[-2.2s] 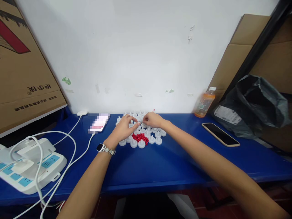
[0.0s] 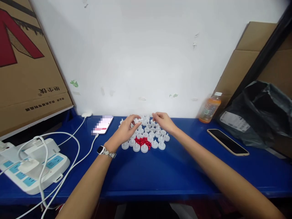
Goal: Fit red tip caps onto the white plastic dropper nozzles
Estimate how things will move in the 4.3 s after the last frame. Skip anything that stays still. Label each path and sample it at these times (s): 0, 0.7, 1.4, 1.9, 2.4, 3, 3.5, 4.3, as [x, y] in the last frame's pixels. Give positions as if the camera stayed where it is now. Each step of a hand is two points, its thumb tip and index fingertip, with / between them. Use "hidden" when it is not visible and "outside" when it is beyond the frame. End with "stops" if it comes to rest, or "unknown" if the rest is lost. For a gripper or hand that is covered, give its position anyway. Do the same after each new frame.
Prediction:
left hand: [142, 122]/[142, 118] [144, 128]/[143, 121] [141, 133]/[141, 134] [141, 132]/[139, 133] [146, 125]/[144, 125] [144, 132]/[141, 132] [140, 133]/[139, 134] [140, 128]/[139, 129]
right hand: [152, 114]/[154, 121] [143, 122]/[142, 123] [148, 130]/[148, 131] [150, 118]/[149, 119] [155, 117]/[154, 119] [151, 120]/[150, 121] [145, 122]/[144, 123] [146, 124]/[147, 126]

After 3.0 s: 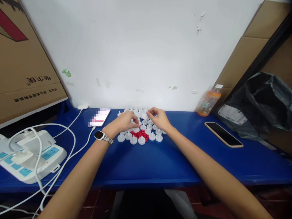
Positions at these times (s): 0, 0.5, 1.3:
right hand: [148, 113]/[148, 115] [142, 115]/[142, 116] [143, 117]/[144, 119]

